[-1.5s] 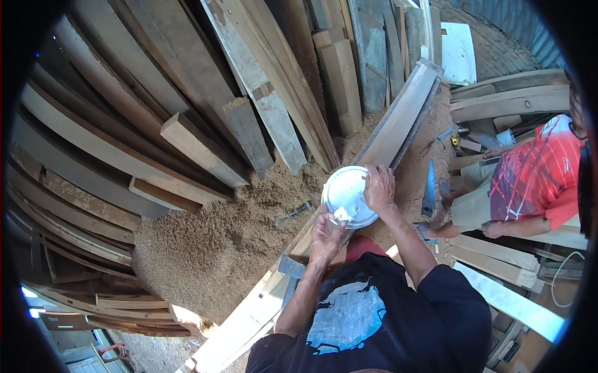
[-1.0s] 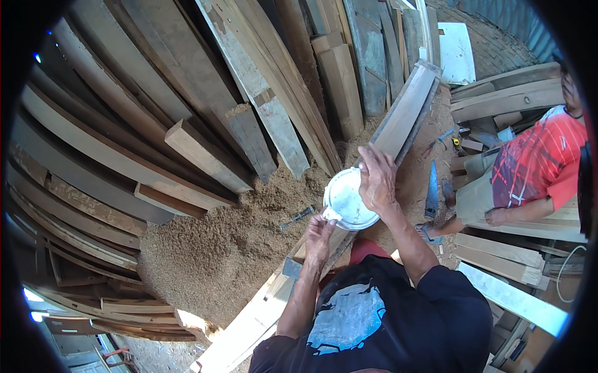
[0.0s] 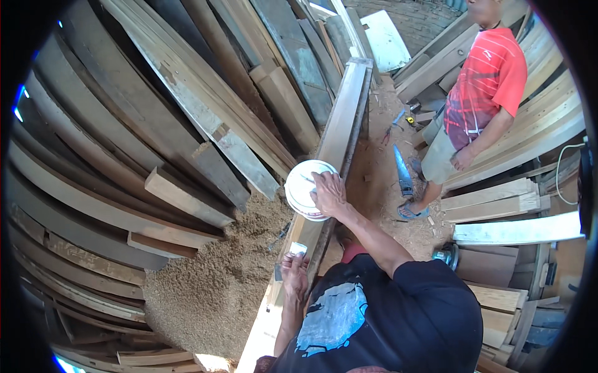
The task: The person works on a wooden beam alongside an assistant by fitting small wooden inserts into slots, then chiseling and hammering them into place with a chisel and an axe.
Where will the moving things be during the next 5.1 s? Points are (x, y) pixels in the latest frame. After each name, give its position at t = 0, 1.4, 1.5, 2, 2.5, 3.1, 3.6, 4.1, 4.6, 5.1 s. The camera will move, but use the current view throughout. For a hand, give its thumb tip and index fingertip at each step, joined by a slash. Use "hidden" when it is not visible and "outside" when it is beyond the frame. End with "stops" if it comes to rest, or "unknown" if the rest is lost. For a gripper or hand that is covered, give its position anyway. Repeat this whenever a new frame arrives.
small glue-coated wooden insert: (298, 250) (291, 254) (289, 254) (288, 251) (284, 258) (287, 252) (280, 251) (305, 256) (357, 221) (387, 145)
left hand: (298, 254)/(295, 255) (290, 259)/(288, 258) (289, 258)/(286, 258) (289, 256)/(285, 255) (284, 263)/(281, 261) (286, 257)/(283, 256) (280, 257)/(276, 256) (306, 262)/(301, 256) (357, 229)/(353, 222) (388, 150)/(385, 146)
right hand: (314, 192)/(317, 175) (365, 266)/(373, 267) (366, 264)/(374, 267) (361, 259)/(363, 262) (375, 256)/(383, 260) (373, 263)/(377, 265) (365, 252)/(371, 252) (371, 254)/(376, 254) (394, 257)/(397, 258) (421, 220)/(421, 220)

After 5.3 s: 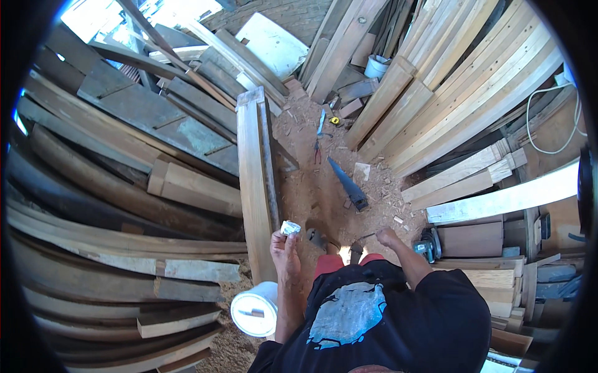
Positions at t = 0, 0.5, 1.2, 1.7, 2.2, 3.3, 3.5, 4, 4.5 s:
small glue-coated wooden insert: (291, 228) (258, 169) (259, 164) (273, 220) (292, 313) outside outside outside outside
left hand: (292, 234)/(287, 232) (258, 174)/(254, 173) (263, 169)/(257, 166) (281, 223)/(273, 225) (300, 312)/(293, 316) outside outside outside outside
right hand: (377, 236)/(377, 237) (377, 235)/(380, 237) (362, 199)/(365, 201) (344, 172)/(348, 172) (320, 246)/(322, 241) (298, 361)/(287, 356) (299, 358)/(288, 356) (302, 358)/(295, 353) (302, 363)/(294, 353)

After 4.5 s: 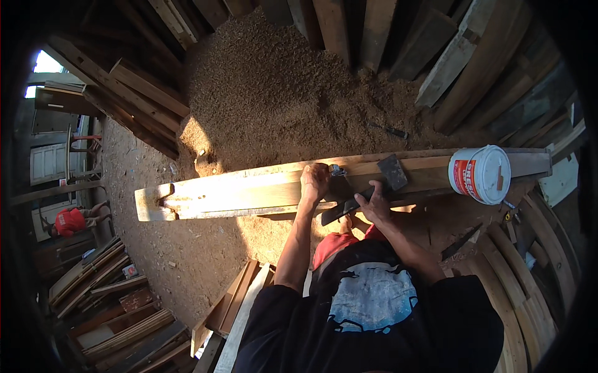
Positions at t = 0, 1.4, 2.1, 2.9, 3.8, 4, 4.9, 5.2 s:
axe with dark handle: (372, 189) (376, 176) (354, 181) (358, 181) (355, 178) (346, 179) (355, 171) (352, 178)
left hand: (326, 172)/(325, 169) (336, 176)/(337, 168) (334, 175)/(329, 169) (333, 175)/(330, 167) (330, 177)/(327, 166) (327, 171)/(326, 162) (326, 177)/(327, 167) (326, 180)/(327, 170)
right hand: (360, 195)/(373, 182) (371, 194)/(379, 184) (361, 197)/(363, 182) (362, 193)/(365, 180) (357, 191)/(360, 178) (358, 196)/(361, 187) (361, 194)/(365, 183) (361, 200)/(365, 188)

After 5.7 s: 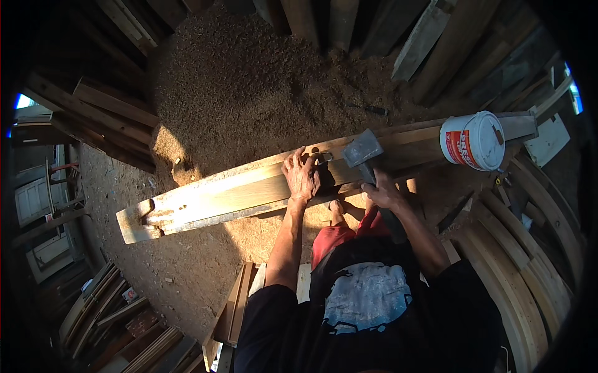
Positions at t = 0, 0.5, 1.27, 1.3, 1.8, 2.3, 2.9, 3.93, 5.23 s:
axe with dark handle: (369, 171) (386, 168) (386, 163) stops
left hand: (316, 172)/(314, 155) (317, 167)/(311, 157) (310, 179)/(313, 167) (309, 180)/(312, 168) (300, 176)/(296, 159) (317, 168)/(307, 148) (318, 178)/(315, 165) (290, 162)/(281, 152) (279, 169)/(267, 159)
right hand: (364, 183)/(369, 170) (377, 164)/(389, 165) (330, 185)/(336, 159) (329, 184)/(336, 160) (333, 166)/(324, 156) (369, 148)/(358, 136) (360, 148)/(355, 145) (337, 139)/(350, 143) (392, 169)/(397, 169)

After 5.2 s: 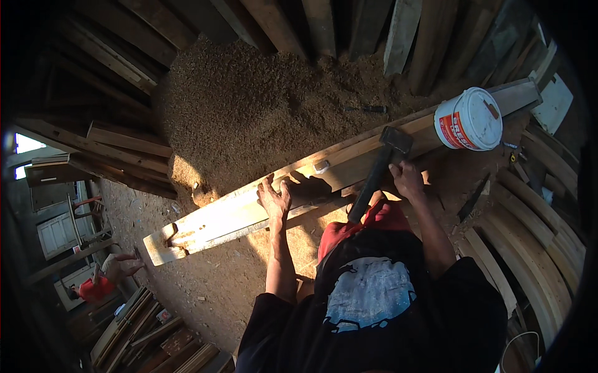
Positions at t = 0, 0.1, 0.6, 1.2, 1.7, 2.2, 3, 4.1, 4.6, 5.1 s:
short wooden offcut strip: hidden hidden hidden hidden hidden hidden hidden (465, 198) (470, 196) (483, 195)
left hand: (283, 183)/(272, 174) (284, 183)/(272, 173) (362, 202)/(359, 184) (417, 165)/(420, 153) (411, 146)/(399, 135) (411, 144)/(394, 140) (402, 120)/(392, 108) (400, 127)/(395, 116) (394, 127)/(389, 117) (381, 131)/(376, 123)
right hand: (391, 166)/(398, 165) (386, 165)/(397, 164) (395, 183)/(398, 185) (428, 216)/(429, 217) (455, 221)/(450, 227) (452, 250)/(451, 252) (461, 225)/(461, 226) (464, 203)/(465, 204) (467, 199)/(466, 198) (482, 198)/(482, 194)

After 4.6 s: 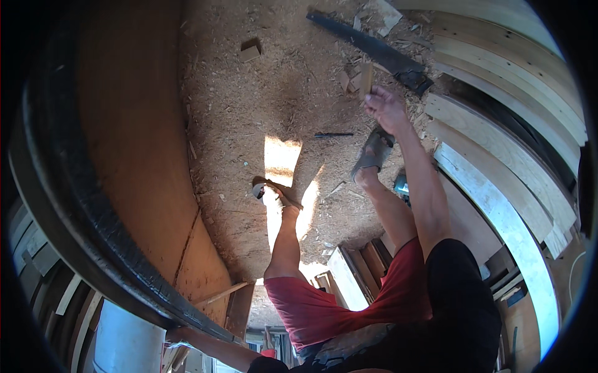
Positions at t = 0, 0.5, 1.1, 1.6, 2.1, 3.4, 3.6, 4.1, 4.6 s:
short wooden offcut strip: (366, 80) (350, 157) (240, 303) (235, 342) (200, 350) (196, 340) (196, 341) (201, 341) (202, 344)
left hand: (159, 318)/(152, 325) (165, 307)/(159, 313) (174, 311)/(167, 305) (220, 347)/(207, 331) (202, 360)/(193, 355) (210, 332)/(201, 326) (209, 332)/(202, 326) (207, 343)/(198, 336) (204, 344)/(198, 344)
right hand: (366, 96)/(364, 91) (351, 176)/(347, 156) (261, 316)/(253, 301) (241, 342)/(237, 332) (201, 343)/(203, 342) (200, 344)/(191, 338) (199, 345)/(191, 339) (203, 346)/(195, 340) (197, 322)/(192, 314)

